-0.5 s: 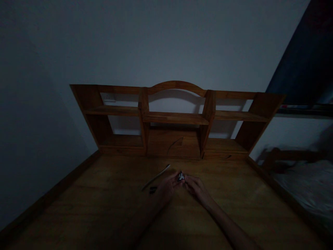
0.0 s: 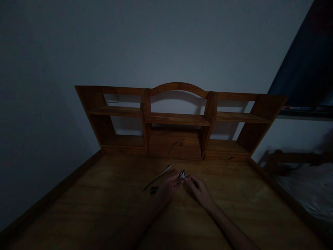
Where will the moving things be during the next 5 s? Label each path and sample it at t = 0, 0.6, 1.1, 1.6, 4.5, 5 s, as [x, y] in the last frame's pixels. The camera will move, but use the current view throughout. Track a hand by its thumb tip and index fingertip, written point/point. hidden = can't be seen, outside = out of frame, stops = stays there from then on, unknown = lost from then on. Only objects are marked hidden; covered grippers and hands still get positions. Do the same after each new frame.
black and silver razor handle: [191, 181] [193, 179] [195, 179] [195, 179] [198, 176] [196, 181]
pale toothbrush: [158, 178] [158, 178] [158, 178] [158, 178] [168, 166] [173, 172]
left hand: [178, 176]/[181, 173] [174, 175]/[177, 170] [173, 171]/[181, 169] [174, 173]/[178, 166] [169, 168]/[168, 169] unknown
right hand: [187, 180]/[186, 185] [189, 178]/[188, 184] [189, 177]/[190, 184] [189, 177]/[190, 184] [198, 171]/[195, 180] [196, 172]/[197, 179]

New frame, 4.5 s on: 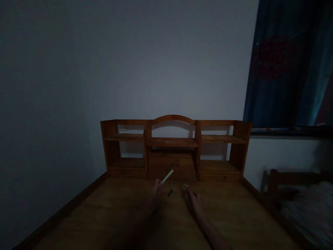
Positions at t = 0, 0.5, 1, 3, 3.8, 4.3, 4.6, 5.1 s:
black and silver razor handle: [188, 193] [187, 198] [187, 206] stops
pale toothbrush: [162, 183] [166, 188] [170, 194] [168, 192] [170, 193] [173, 197] [173, 196] [170, 195]
right hand: [188, 188]/[186, 197] [186, 189]/[187, 196] [186, 193]/[189, 203] [186, 189]/[188, 204] [188, 189]/[190, 203] [188, 190]/[189, 205] [188, 191]/[190, 205] [188, 189]/[190, 202]

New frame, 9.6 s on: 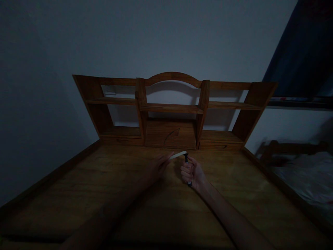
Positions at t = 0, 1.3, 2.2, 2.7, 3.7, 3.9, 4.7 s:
black and silver razor handle: [188, 169] [187, 170] [188, 169] [188, 169] [187, 168] [185, 162] [190, 158]
right hand: [188, 157]/[191, 168] [188, 156]/[191, 167] [188, 156]/[191, 167] [188, 156]/[191, 167] [188, 154]/[188, 167] [187, 157]/[184, 165] [190, 158]/[187, 162]

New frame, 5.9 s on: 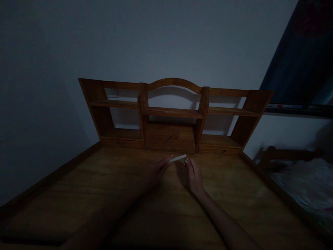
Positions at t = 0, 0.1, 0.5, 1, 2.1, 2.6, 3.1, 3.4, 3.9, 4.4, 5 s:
right hand: [189, 163]/[186, 168] [189, 163]/[186, 168] [190, 163]/[186, 168] [189, 163]/[186, 166] [187, 163]/[183, 165] [184, 163]/[180, 165] [182, 164]/[179, 163] [182, 164]/[180, 163] [183, 164]/[182, 163] unknown

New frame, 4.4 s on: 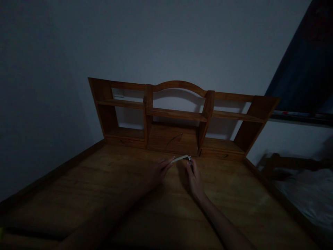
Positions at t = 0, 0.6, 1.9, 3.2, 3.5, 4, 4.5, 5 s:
black and silver razor handle: [190, 167] [191, 166] [190, 167] hidden [188, 174] stops

